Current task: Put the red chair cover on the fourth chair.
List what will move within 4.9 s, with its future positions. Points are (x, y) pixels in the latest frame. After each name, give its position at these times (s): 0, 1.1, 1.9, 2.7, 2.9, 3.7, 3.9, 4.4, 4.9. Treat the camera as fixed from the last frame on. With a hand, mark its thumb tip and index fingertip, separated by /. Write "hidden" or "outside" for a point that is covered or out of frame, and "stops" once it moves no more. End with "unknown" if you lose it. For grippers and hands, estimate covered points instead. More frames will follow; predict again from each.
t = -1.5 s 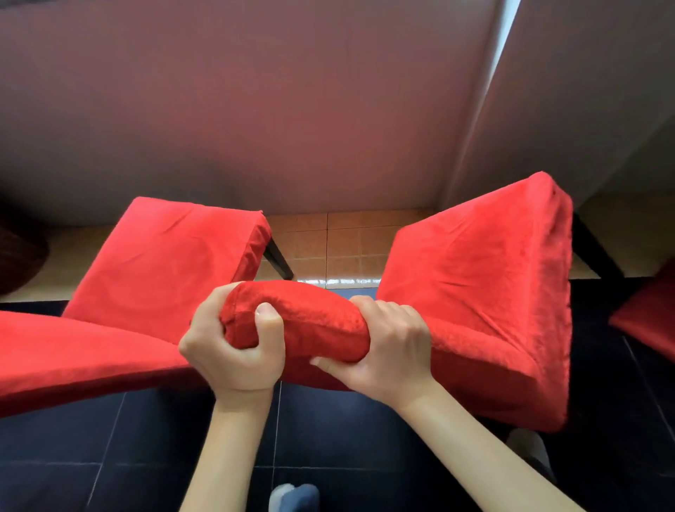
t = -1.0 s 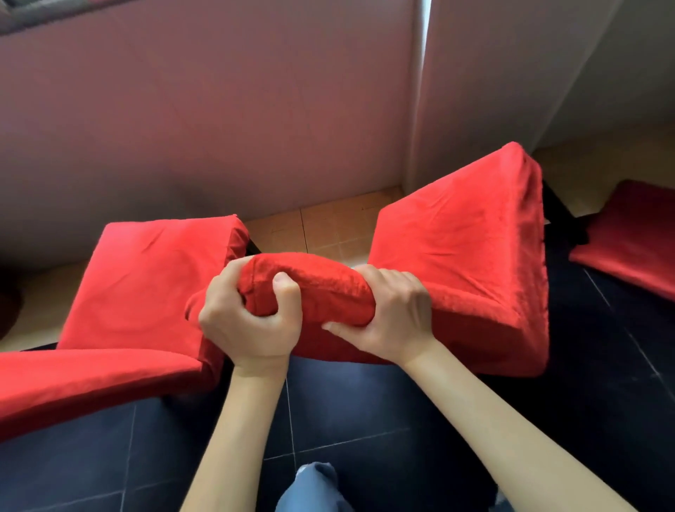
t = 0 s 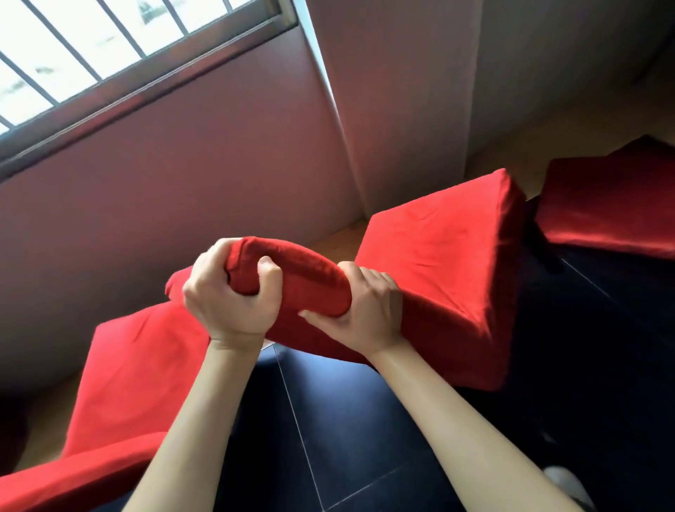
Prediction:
chair with red cover: (417, 285) (413, 273) (413, 291) (434, 318) (451, 327) (427, 340) (437, 339) (461, 357) (482, 366)
left hand: (260, 252)/(252, 254) (266, 217)/(258, 213) (269, 228)/(256, 230) (308, 275)/(296, 260) (334, 294)/(317, 275) (298, 309)/(289, 282) (307, 313)/(298, 287) (360, 369)/(340, 329) (405, 415)/(392, 369)
right hand: (298, 300)/(341, 282) (293, 264)/(335, 254) (292, 274)/(341, 250) (321, 311)/(368, 292) (340, 326)/(387, 303) (313, 332)/(364, 314) (320, 335)/(371, 313) (351, 384)/(404, 330) (382, 423)/(433, 347)

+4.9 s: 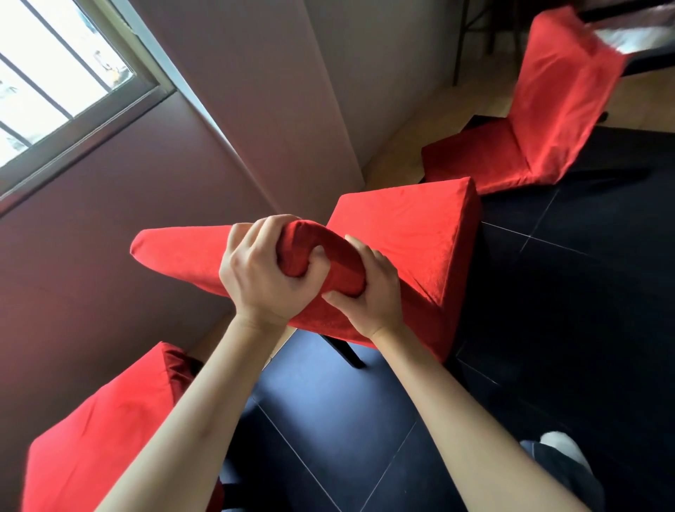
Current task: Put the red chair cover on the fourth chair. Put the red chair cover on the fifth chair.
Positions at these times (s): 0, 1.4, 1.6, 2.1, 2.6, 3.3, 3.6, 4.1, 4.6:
chair with red cover: (401, 266) (391, 267) (386, 264) (381, 269) (360, 300) stops
left hand: (316, 242)/(302, 229) (396, 334)/(376, 307) (396, 333)/(374, 304) (396, 337)/(374, 308) (400, 351)/(381, 307) (422, 190)/(394, 161) (425, 106)/(401, 97) outside (511, 9)/(484, 13)
right hand: (317, 284)/(344, 238) (363, 351)/(401, 305) (364, 349)/(405, 304) (364, 357)/(405, 304) (450, 385)/(477, 313) (508, 235)/(545, 161) (514, 144)/(550, 78) outside outside

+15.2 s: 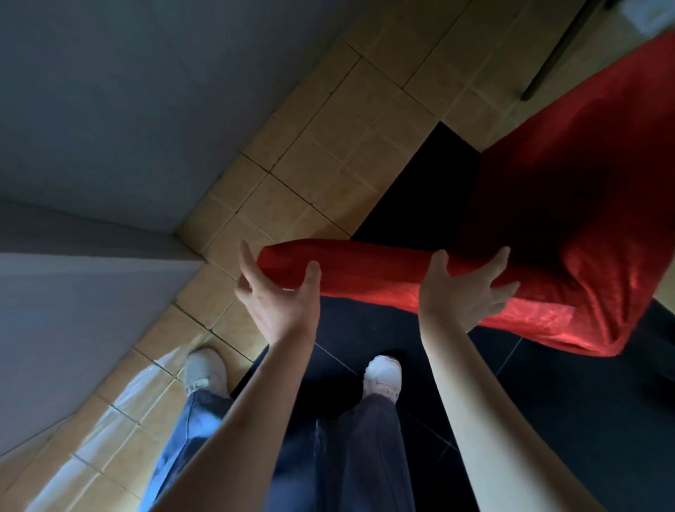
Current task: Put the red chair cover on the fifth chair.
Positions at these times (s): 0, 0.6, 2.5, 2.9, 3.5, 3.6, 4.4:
chair with red cover: (548, 264) (548, 264) (529, 244) (549, 238) (649, 250) (669, 255) outside
left hand: (314, 260)/(241, 239) (290, 247)/(279, 227) (281, 260)/(291, 263) unknown
right hand: (443, 252)/(508, 247) (331, 253)/(357, 231) (321, 256)/(352, 261) (342, 256)/(371, 261) (620, 237)/(605, 245) outside unknown

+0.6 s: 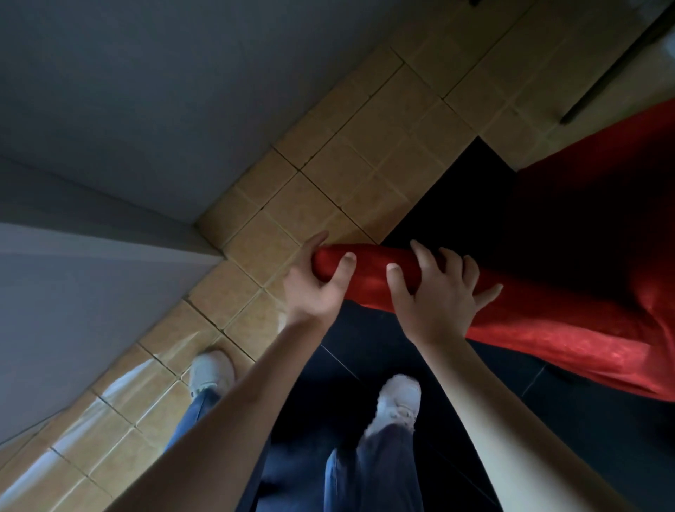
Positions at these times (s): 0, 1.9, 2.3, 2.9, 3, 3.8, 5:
chair with red cover: (591, 290) (582, 271) (605, 267) outside outside outside outside
left hand: (351, 251)/(331, 228) (341, 266)/(349, 270) unknown
right hand: (392, 262)/(413, 241) (383, 265)/(411, 273) (417, 267)/(441, 275) outside outside unknown

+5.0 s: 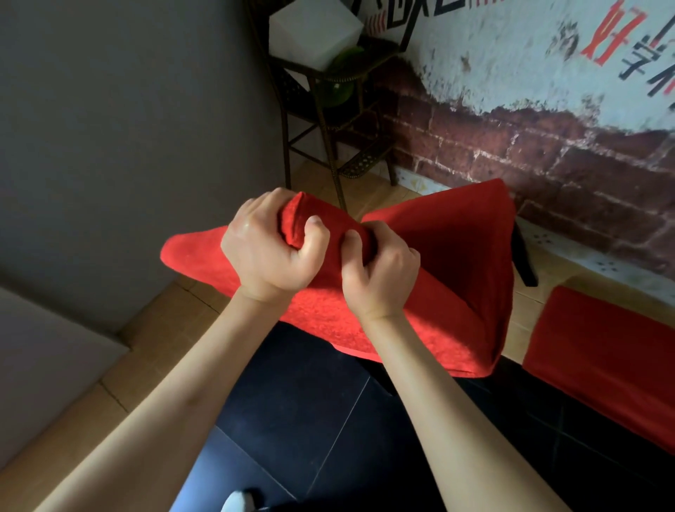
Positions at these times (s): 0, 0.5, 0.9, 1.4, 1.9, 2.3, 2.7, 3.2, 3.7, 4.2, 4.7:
chair with red cover: (422, 274) (459, 289) (481, 297) (523, 307) (540, 304) (587, 308) (588, 310) (586, 320) (578, 321) (549, 302) (549, 302)
left hand: (312, 212)/(298, 221) (424, 233)/(395, 231) (506, 255)/(465, 247) (664, 284)/(593, 268) outside outside outside outside outside outside outside
right hand: (353, 226)/(353, 234) (450, 253)/(427, 244) (510, 275)/(477, 257) (638, 298)/(565, 272) outside/(641, 286) outside outside outside outside outside outside

